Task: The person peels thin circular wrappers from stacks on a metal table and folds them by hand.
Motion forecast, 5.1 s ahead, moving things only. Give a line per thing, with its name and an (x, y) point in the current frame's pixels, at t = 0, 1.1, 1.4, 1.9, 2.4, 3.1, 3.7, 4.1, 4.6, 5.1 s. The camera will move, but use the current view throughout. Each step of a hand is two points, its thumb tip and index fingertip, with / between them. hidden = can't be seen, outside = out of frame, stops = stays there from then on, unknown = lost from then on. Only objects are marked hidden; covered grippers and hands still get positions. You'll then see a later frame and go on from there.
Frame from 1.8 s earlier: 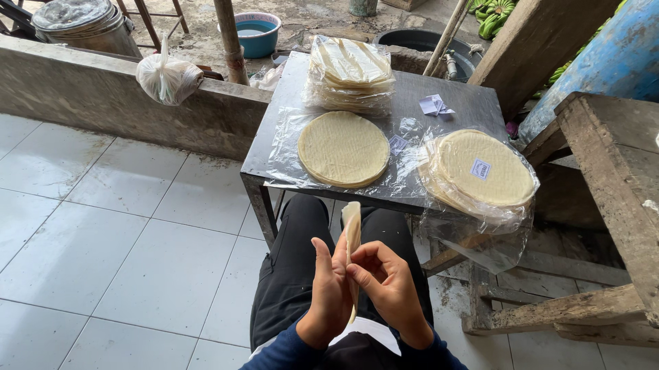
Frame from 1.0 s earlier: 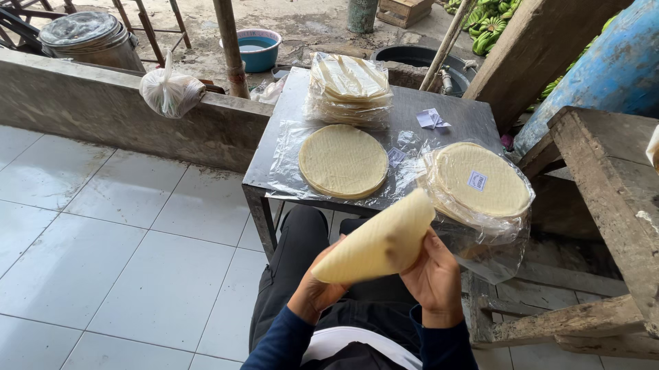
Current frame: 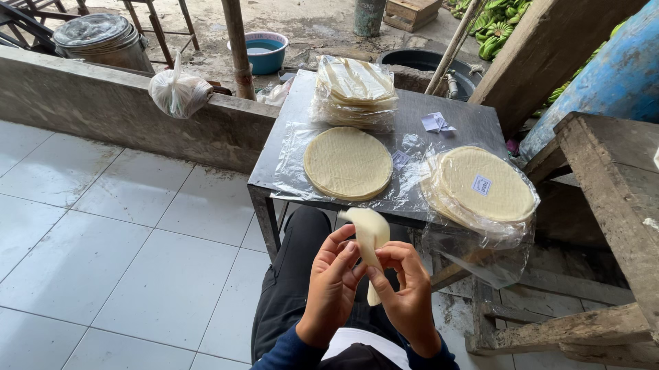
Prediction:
thin round wrapper: (371, 238) (357, 271) (355, 276) (362, 250) (370, 274) (362, 295) (367, 306) stops
left hand: (350, 243)/(353, 227) (344, 234)/(358, 242) (351, 248)/(356, 243) (366, 258)/(360, 231) (365, 258)/(360, 236) (365, 260)/(366, 244) (373, 271)/(374, 247) (370, 271)/(372, 247) (376, 281)/(372, 241) (379, 280)/(378, 237)
right hand: (370, 269)/(377, 256) (381, 292)/(374, 288) (382, 295)/(373, 290) (378, 272)/(380, 258) (385, 266)/(381, 264) (366, 284)/(372, 257) (375, 285)/(377, 269) (378, 285)/(374, 272) (380, 287)/(391, 275) (382, 284)/(393, 272)

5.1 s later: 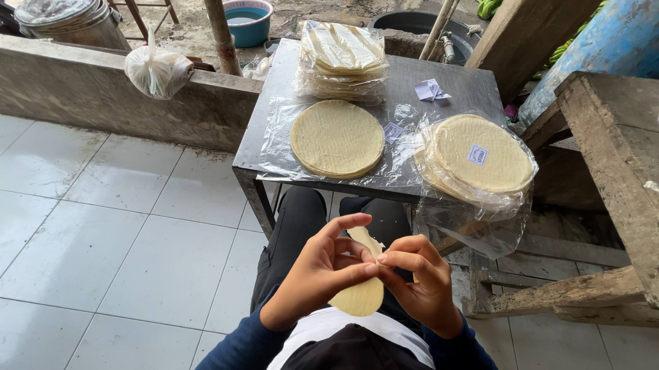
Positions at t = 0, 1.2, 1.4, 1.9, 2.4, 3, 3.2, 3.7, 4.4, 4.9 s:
thin round wrapper: (360, 291) (365, 285) (344, 287) (382, 274) (390, 262) (385, 263) (385, 267) (370, 286) (363, 260) (346, 243)
left hand: (371, 267)/(369, 221) (371, 241)/(380, 205) (368, 242)/(375, 190) (352, 218)/(342, 167) (398, 282)/(375, 225) (389, 281)/(375, 239) (387, 282)/(381, 245) (373, 267)/(364, 238) (351, 241)/(356, 227) (343, 234)/(349, 216)
right hand: (375, 270)/(386, 258) (398, 246)/(399, 210) (389, 250)/(391, 193) (394, 249)/(386, 252) (408, 230)/(408, 227) (412, 263)/(398, 266) (404, 260)/(395, 263) (376, 258)/(374, 263) (383, 243)/(371, 245) (414, 229)/(384, 231)

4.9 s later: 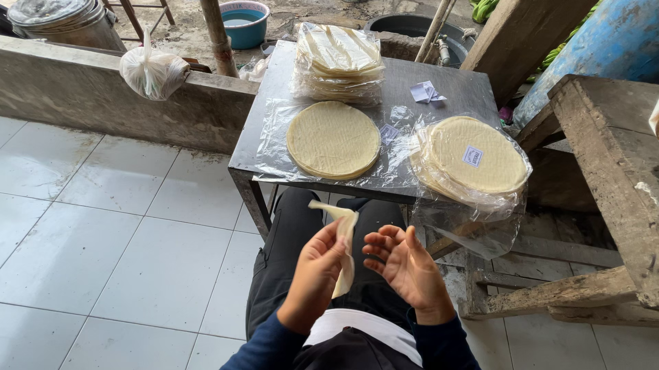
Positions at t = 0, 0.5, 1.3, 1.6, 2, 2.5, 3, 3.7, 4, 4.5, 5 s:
thin round wrapper: (344, 247) (365, 267) (358, 256) (369, 259) (346, 237) (320, 231) (135, 226) (140, 235) (169, 232) (233, 204) (349, 131)
thin round wrapper: hidden hidden hidden hidden (387, 236) (402, 229) (473, 128) (329, 145) (331, 143) (330, 145) (330, 135)
left hand: (341, 237)/(347, 220) (355, 249)/(362, 230) (383, 265)/(350, 219) (359, 242)/(370, 224) (314, 224)/(340, 220) (258, 215)/(292, 202) (84, 247)/(110, 214) (90, 249)/(114, 218) (117, 243)/(143, 217) (191, 195)/(224, 176) (306, 81)/(325, 88)
right hand: (412, 232)/(382, 234) (387, 239)/(375, 234) (361, 248)/(358, 243) (375, 239)/(362, 240) (414, 222)/(406, 223) (447, 204)/(432, 203) (486, 100)/(477, 99) (360, 111)/(360, 112) (366, 119)/(368, 120) (359, 127)/(370, 118) (413, 88)/(364, 96)

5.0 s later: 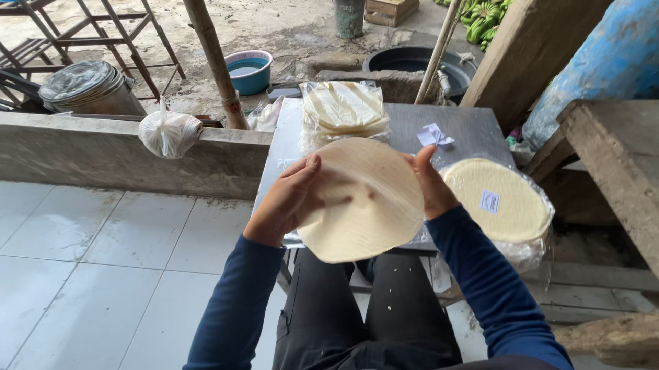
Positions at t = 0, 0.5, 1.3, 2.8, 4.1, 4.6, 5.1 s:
thin round wrapper: (360, 198) (351, 136) (341, 174) (340, 188) hidden hidden hidden
unwrapped stack of round wrappers: (344, 197) (344, 197) (344, 197) (341, 195) (372, 179) (423, 189) (453, 175)
left hand: (314, 157)/(333, 157) (331, 125)/(332, 116) (319, 204)/(327, 192) (321, 194)/(287, 171) (340, 183)/(359, 140) (388, 170)/(413, 112) (410, 156)/(412, 105)
right hand: (422, 154)/(372, 158) (374, 116)/(372, 111) (379, 201)/(367, 193) (364, 183)/(383, 172) (380, 164)/(391, 138) (461, 185)/(452, 176) (524, 168)/(487, 148)

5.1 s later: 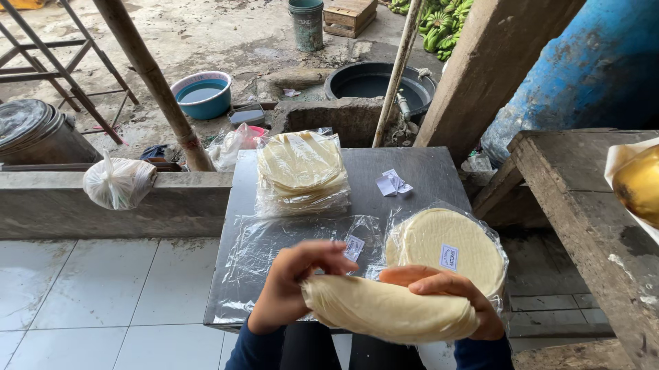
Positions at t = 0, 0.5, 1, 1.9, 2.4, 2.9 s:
unwrapped stack of round wrappers: (389, 309) (353, 294) (364, 298) (361, 230) (380, 239) (366, 230)
left hand: (344, 295)/(341, 241) (309, 275)/(314, 243) (354, 272)/(375, 240) (356, 220)/(373, 208) (365, 226)/(379, 217) (392, 253)/(396, 235)
right hand: (454, 314)/(419, 287) (400, 300)/(377, 265) (414, 304)/(400, 260) (398, 186)/(372, 190) (424, 213)/(407, 212) (349, 256)/(364, 230)

